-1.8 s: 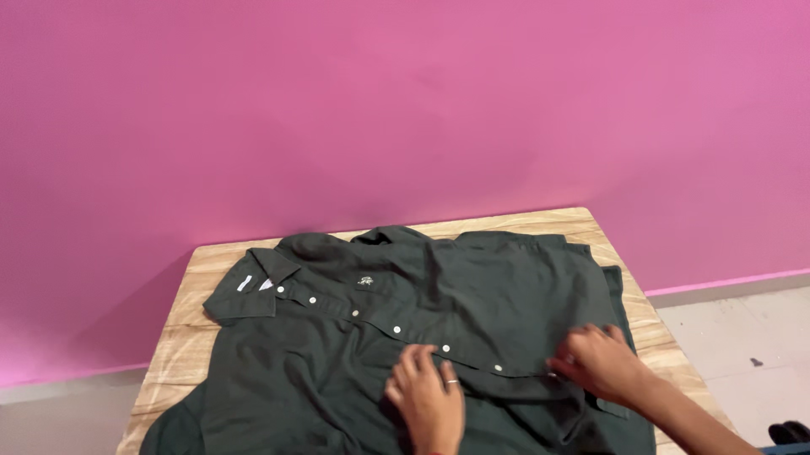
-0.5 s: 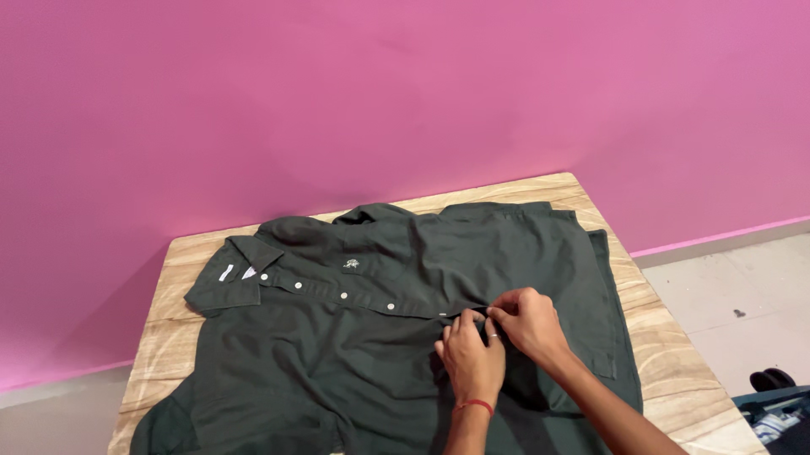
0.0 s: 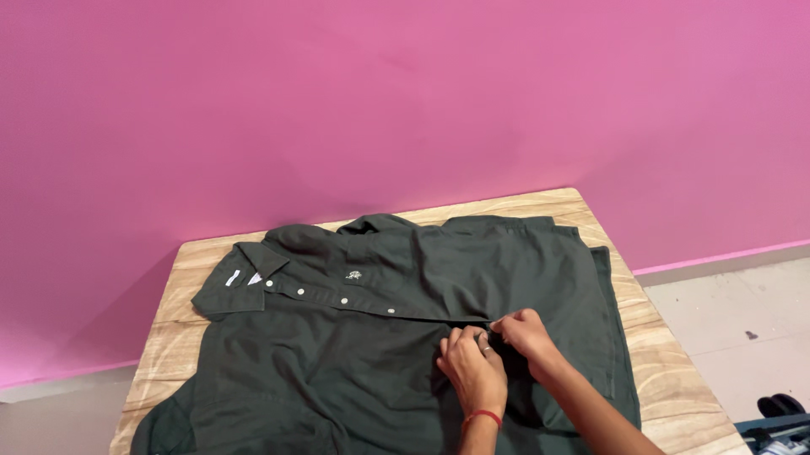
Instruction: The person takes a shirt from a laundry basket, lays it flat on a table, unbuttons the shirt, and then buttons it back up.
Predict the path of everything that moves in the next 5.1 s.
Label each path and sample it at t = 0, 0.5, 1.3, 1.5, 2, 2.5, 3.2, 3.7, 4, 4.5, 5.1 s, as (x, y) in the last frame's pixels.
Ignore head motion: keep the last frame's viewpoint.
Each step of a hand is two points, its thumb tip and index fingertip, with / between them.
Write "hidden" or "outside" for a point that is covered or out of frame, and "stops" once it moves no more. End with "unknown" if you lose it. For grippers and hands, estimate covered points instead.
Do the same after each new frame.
left hand: (486, 337)/(485, 335) (482, 337)/(484, 336) (479, 334)/(477, 333) (478, 334)/(476, 333) (470, 323)/(469, 336) (471, 343)/(451, 312) (412, 355)/(389, 321) (408, 356)/(380, 333) (412, 358)/(401, 343) (436, 364)/(428, 350) (424, 344)/(416, 341)
right hand: (492, 321)/(493, 333) (492, 322)/(498, 330) (494, 327)/(492, 334) (490, 324)/(491, 329) (503, 320)/(506, 324) (492, 330)/(491, 316) (541, 369)/(529, 340) (542, 349)/(525, 328) (490, 356)/(474, 342) (444, 355)/(438, 348) (427, 332)/(430, 329)

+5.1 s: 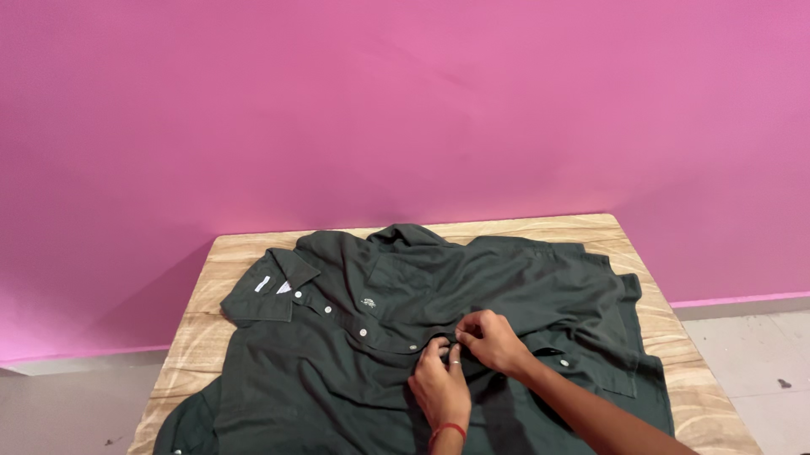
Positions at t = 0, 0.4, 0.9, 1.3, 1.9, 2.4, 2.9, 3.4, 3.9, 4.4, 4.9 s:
dark green button-up shirt: (427, 341) (426, 334) (425, 332) (426, 332) (428, 327) (433, 324) (432, 324) (435, 325) (431, 324) (429, 326) (425, 331)
left hand: (456, 345)/(448, 341) (453, 342)/(450, 341) (449, 337)/(448, 332) (451, 341)/(451, 333) (452, 328)/(451, 324) (456, 324)/(453, 319) (452, 330)/(448, 325) (458, 333)/(457, 321) (451, 329)/(448, 325) (458, 327)/(449, 329) (455, 334)/(450, 332)
right hand: (459, 333)/(460, 331) (465, 323)/(467, 326) (462, 321)/(462, 326) (460, 326)/(462, 325) (460, 312)/(462, 319) (466, 307)/(473, 304) (469, 314)/(472, 314) (463, 314)/(474, 314) (462, 315)/(462, 317) (454, 318)/(461, 322) (450, 325)/(459, 327)

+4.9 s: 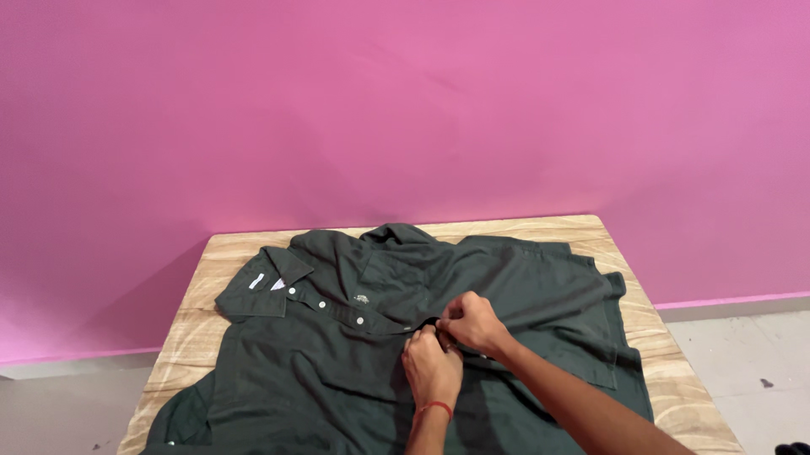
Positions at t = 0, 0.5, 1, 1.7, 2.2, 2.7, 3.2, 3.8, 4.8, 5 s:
dark green button-up shirt: (415, 329) (418, 328) (418, 326) (424, 325) (427, 325) (427, 317) (432, 318) (427, 322) (413, 351) (418, 354)
left hand: (444, 331)/(440, 329) (442, 332)/(439, 337) (443, 329)/(435, 329) (445, 323)/(438, 316) (450, 327)/(446, 325) (453, 325)/(449, 326) (450, 314)/(447, 315) (447, 319)/(448, 312) (363, 383)/(336, 356) (365, 386)/(335, 359)
right hand: (440, 322)/(449, 324) (440, 322)/(446, 328) (448, 318)/(453, 315) (451, 318)/(454, 322) (453, 317)/(458, 314) (461, 309)/(463, 316) (457, 310)/(465, 307) (462, 308)/(463, 303) (507, 384)/(494, 346) (514, 382)/(497, 345)

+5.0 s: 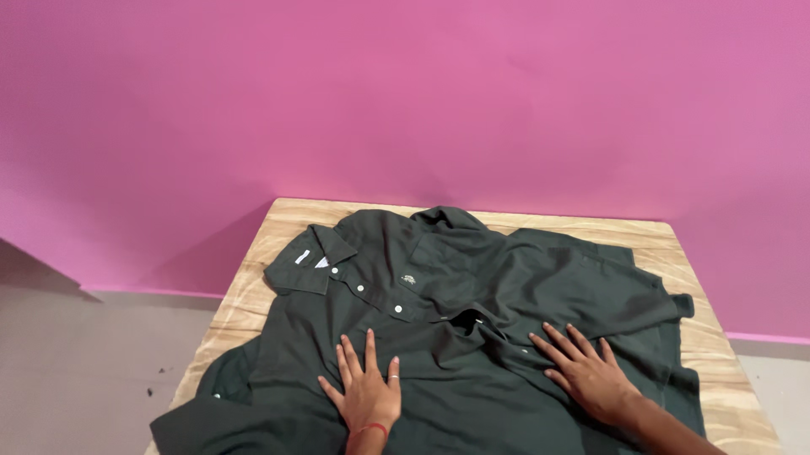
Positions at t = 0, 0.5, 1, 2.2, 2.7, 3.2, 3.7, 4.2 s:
dark green button-up shirt: (451, 335) (477, 335) (491, 329) (484, 331) stops
left hand: (395, 359)/(367, 329) (418, 362)/(385, 340) (470, 337)/(461, 321) (472, 333)/(459, 321) (461, 329)/(461, 321) (464, 336)/(461, 321) (460, 334)/(458, 322) (468, 321)/(458, 318)
right hand: (548, 376)/(534, 336) (577, 369)/(555, 320) (493, 342)/(471, 322) (471, 316)/(471, 313) (469, 313)/(470, 314) (468, 311)/(468, 308) (463, 317)/(464, 322) (467, 312)/(463, 318)

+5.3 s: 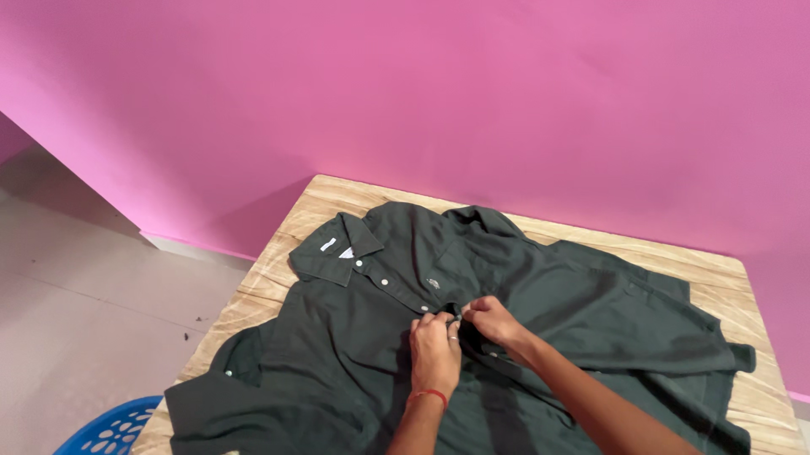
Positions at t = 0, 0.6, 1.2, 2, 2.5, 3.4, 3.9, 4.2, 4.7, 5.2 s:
dark green button-up shirt: (477, 336) (469, 332) (471, 335) (488, 344) (484, 341) (482, 337) (504, 336) (509, 335) (514, 338) (505, 340)
left hand: (454, 322)/(451, 318) (446, 327)/(445, 318) (448, 350)/(444, 349) (437, 337)/(426, 314) (423, 326)/(426, 320) (419, 311)/(417, 307) (458, 288)/(459, 282) (446, 326)/(442, 331) (424, 306)/(415, 303) (428, 298)/(418, 293)
right hand: (462, 312)/(459, 322) (452, 308)/(450, 316) (473, 305)/(474, 311) (438, 321)/(439, 320) (436, 313)/(441, 317) (433, 305)/(430, 308) (448, 314)/(449, 322) (477, 279)/(481, 282) (440, 304)/(435, 291) (434, 289)/(436, 287)

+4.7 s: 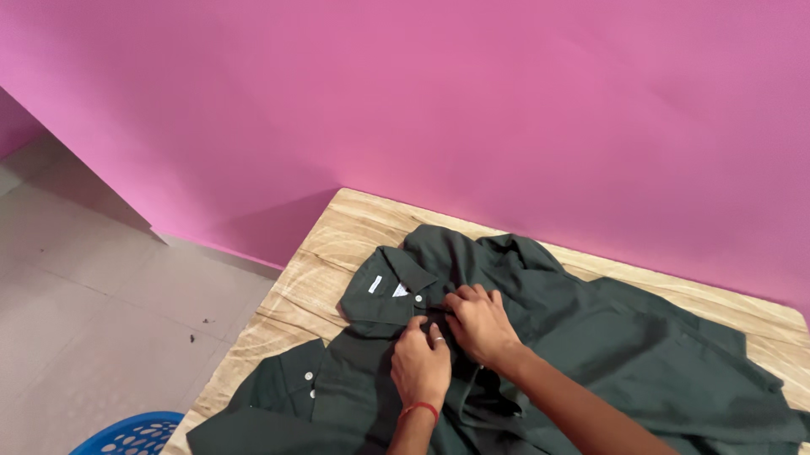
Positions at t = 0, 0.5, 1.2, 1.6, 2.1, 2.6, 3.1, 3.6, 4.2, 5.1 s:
dark green button-up shirt: (529, 363) (520, 364) (521, 361) (517, 363) (507, 360) (502, 356) (497, 361) (492, 341) (483, 337) (480, 348)
left hand: (435, 323)/(425, 318) (439, 314)/(428, 307) (437, 316)/(431, 308) (431, 324)/(429, 319) (424, 317)/(420, 314) (420, 303)/(421, 296) (413, 333)/(406, 278) (333, 250)/(334, 228) (334, 259)/(326, 234) (367, 403)/(383, 374)
right hand: (451, 320)/(446, 306) (445, 304)/(447, 302) (447, 304)/(449, 300) (447, 314)/(446, 319) (439, 311)/(442, 313) (446, 316)/(448, 311) (430, 305)/(436, 307) (601, 422)/(613, 385) (653, 412)/(659, 380) (555, 440)/(555, 420)

